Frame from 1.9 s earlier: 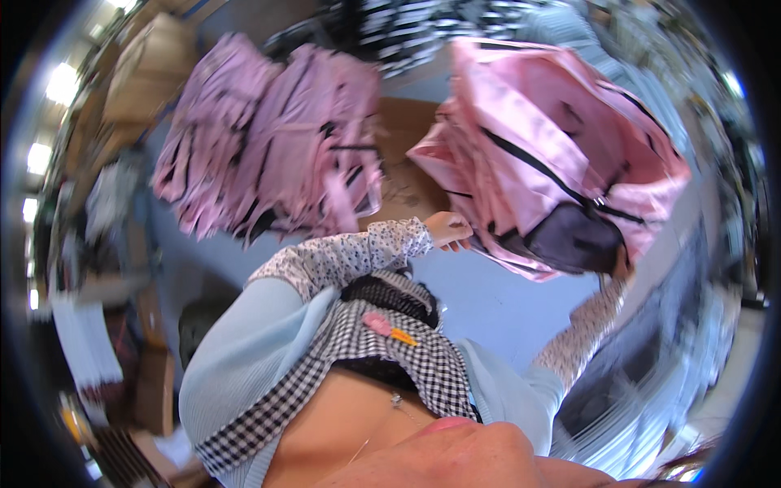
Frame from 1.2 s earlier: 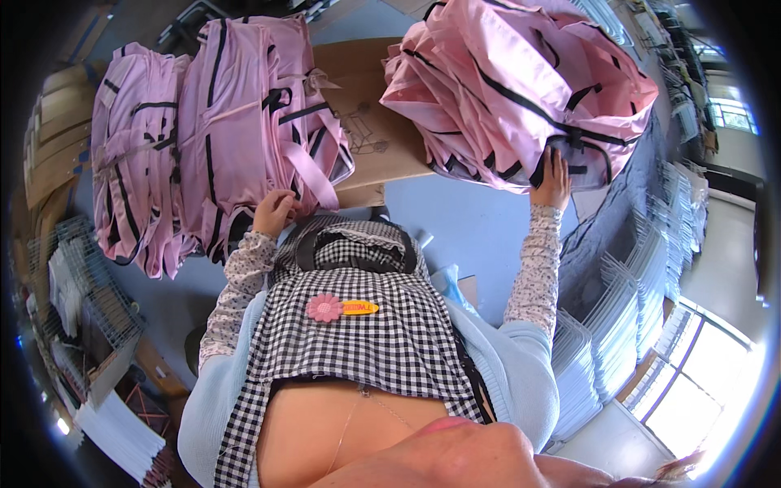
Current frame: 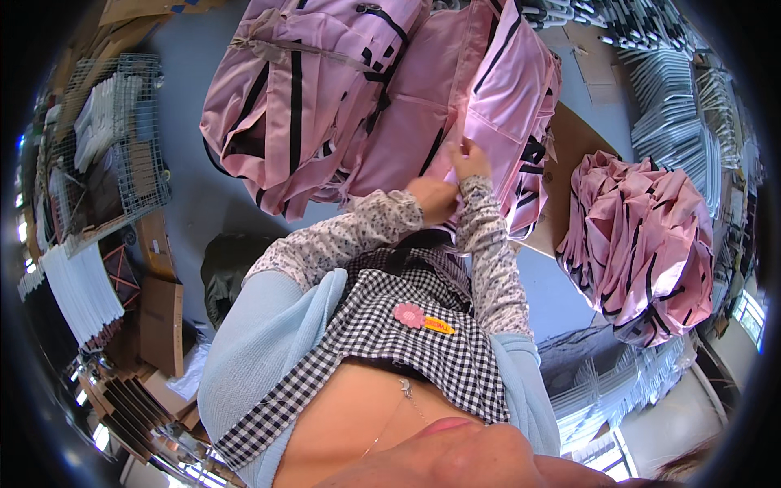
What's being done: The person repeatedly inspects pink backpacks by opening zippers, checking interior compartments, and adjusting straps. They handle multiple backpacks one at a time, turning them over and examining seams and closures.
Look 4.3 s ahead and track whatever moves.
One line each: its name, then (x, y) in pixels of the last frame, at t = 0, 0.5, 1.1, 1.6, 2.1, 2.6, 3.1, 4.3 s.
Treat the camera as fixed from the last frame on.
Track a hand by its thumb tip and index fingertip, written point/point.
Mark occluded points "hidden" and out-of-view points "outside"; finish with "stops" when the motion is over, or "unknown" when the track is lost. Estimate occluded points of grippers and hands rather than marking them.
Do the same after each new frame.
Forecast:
pink backpack with black trim: (470, 110) (475, 117) (506, 139) (499, 136) (492, 154) (486, 152) (490, 154) (491, 130)
left hand: (449, 204)/(450, 195) (446, 139)/(435, 127) (437, 165)/(433, 156) (452, 146)/(452, 138) (433, 181)/(434, 163) (447, 183)/(449, 175) (451, 190)/(452, 183) (472, 85)/(478, 69)
right hand: (449, 146)/(458, 151) (471, 155)/(480, 170) (589, 201)/(591, 195) (530, 147)/(535, 128) (479, 206)/(493, 190) (474, 188)/(472, 188) (470, 195)/(470, 198) (518, 103)/(524, 87)

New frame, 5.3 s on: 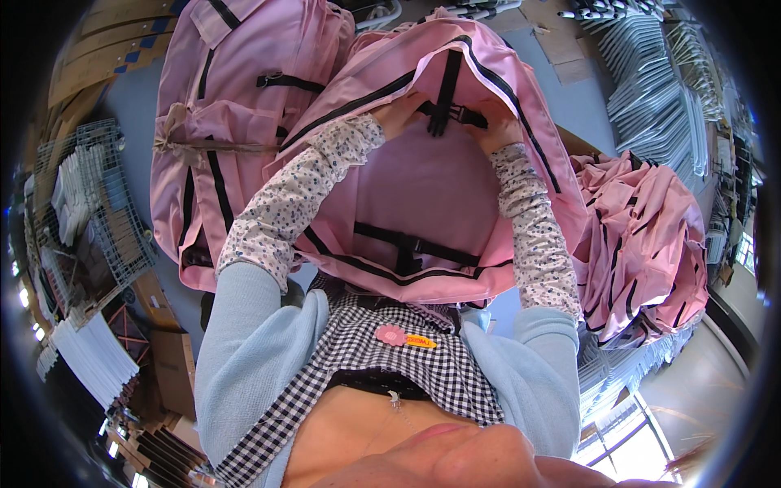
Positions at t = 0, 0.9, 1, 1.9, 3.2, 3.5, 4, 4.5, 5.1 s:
left hand: (416, 116)/(428, 99) (418, 115)/(430, 97) (422, 119)/(434, 99) (435, 116)/(436, 111) (411, 262)/(410, 244) (423, 258)/(423, 249) (426, 245)/(426, 238) (427, 230)/(429, 233) (431, 221)/(433, 227)
right hand: (467, 124)/(471, 105) (467, 128)/(471, 108) (465, 129)/(470, 111) (458, 121)/(461, 112) (442, 124)/(449, 124) (447, 150)/(443, 151) (442, 182)/(436, 176) (445, 180)/(437, 178) (438, 183)/(431, 182)

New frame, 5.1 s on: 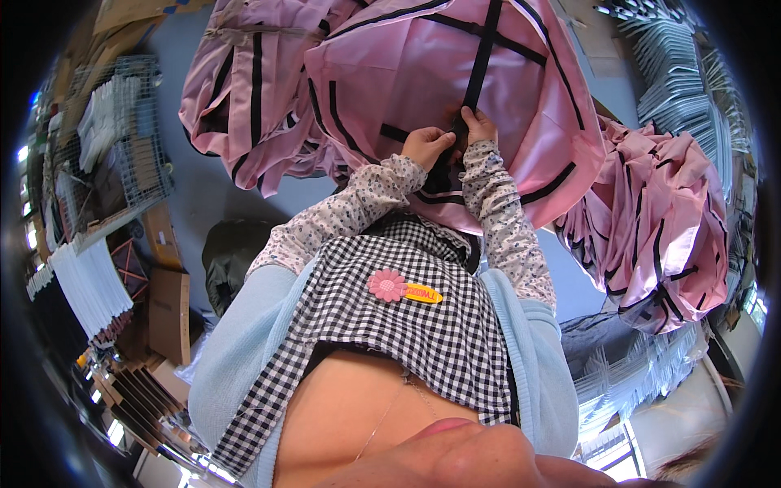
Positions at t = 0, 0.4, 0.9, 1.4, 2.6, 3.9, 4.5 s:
pink backpack with black trim: (454, 104) (448, 99) (461, 113) (484, 96) outside (516, 75) (555, 74)
left hand: (451, 135)/(453, 144) (413, 194)/(422, 142) (374, 149)/(382, 130) (418, 19)/outside unknown
right hand: (461, 106)/(455, 107) (465, 149)/(471, 124) (518, 208)/(529, 186) (448, 205)/(453, 188) (577, 135)/(580, 125) (623, 110)/(631, 92) (539, 211)/(578, 191)

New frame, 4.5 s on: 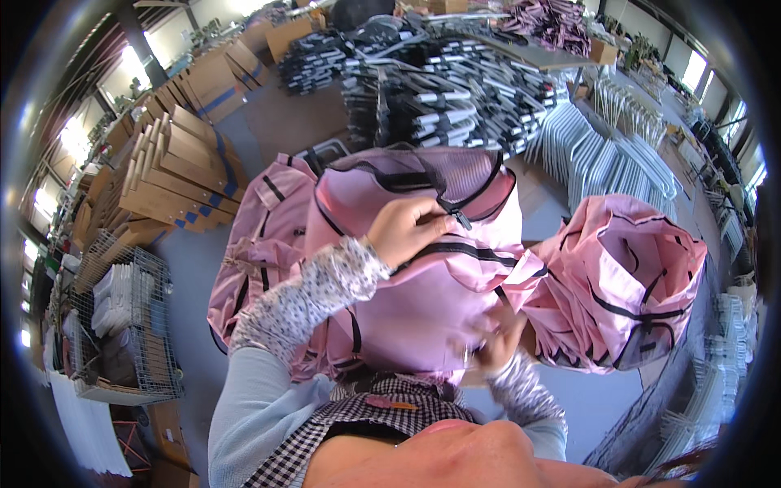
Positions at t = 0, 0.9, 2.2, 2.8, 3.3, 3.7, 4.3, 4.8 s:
pink backpack with black trim: (417, 254) (432, 271) (435, 280) (426, 280) (432, 274) (414, 267) (412, 270) (421, 266)
left hand: (448, 225)/(443, 224) (354, 211)/(372, 189) (479, 256)/(487, 246) (500, 175)/(489, 172) (468, 268)/(477, 263) (443, 275)/(445, 267) (440, 267)/(433, 265) (375, 237)/(370, 235)
right hand: (453, 336)/(467, 309) (485, 263)/(487, 254) (462, 250)/(474, 254) (412, 302)/(422, 276) (497, 269)/(489, 247) (480, 235)/(471, 222) (484, 241)/(487, 232) (526, 300)/(507, 284)

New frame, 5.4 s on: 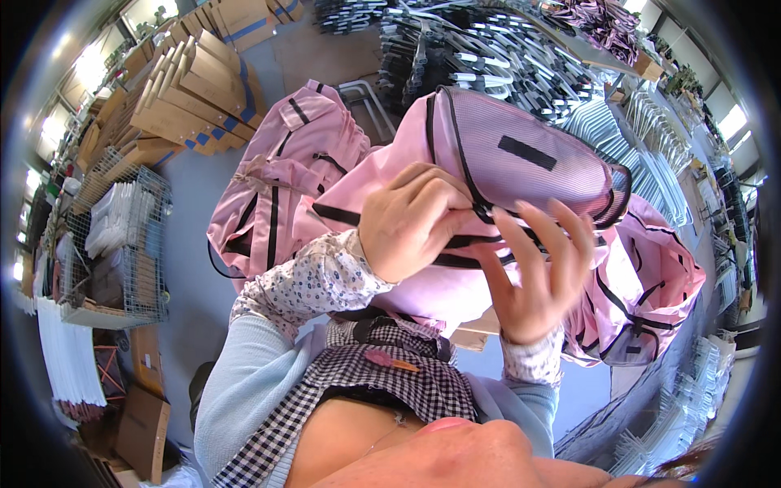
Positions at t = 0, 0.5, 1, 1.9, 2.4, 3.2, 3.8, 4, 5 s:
pink backpack with black trim: (464, 213) (468, 220) (467, 225) (475, 232) (478, 215) (477, 229) (470, 224) (470, 222) (493, 243)
left hand: (460, 212)/(453, 203) (421, 152)/(410, 142) (446, 116)/(435, 112) (456, 145)/(471, 133) (447, 128)/(463, 116) (467, 183)/(484, 178) (454, 183)/(475, 166) (468, 207)/(493, 172) (473, 208)/(497, 200)
right hand: (501, 250)/(517, 232) (484, 253)/(493, 246) (470, 267)/(481, 262) (493, 182)/(493, 156) (538, 216)/(525, 195) (522, 232)/(502, 208) (528, 231)/(531, 206) (532, 227)/(534, 198) (478, 210)/(497, 186)

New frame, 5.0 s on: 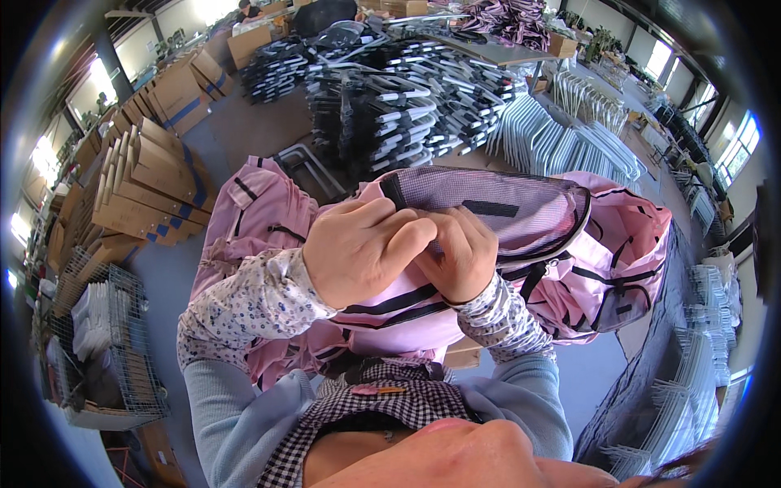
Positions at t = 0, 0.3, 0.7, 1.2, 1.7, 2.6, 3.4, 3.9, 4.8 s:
pink backpack with black trim: (433, 262) (427, 261) (408, 239) (417, 240) (433, 259) (418, 247) (422, 277) (418, 250) (411, 261)
left hand: (406, 239)/(422, 226) (393, 222)/(412, 206) (361, 195)/(372, 179) (406, 256)/(416, 249) (398, 323)/(406, 320) (426, 228)/(431, 203) (367, 292)/(373, 286) (399, 266)/(410, 263) (366, 290)/(371, 293)
right hand: (414, 239)/(423, 214) (428, 241)/(421, 226) (485, 240)/(476, 230) (525, 249)/(518, 237) (549, 175)/(555, 167) (518, 171)/(515, 152) (387, 316)/(383, 287) (427, 271)/(425, 242) (395, 328)/(389, 316)

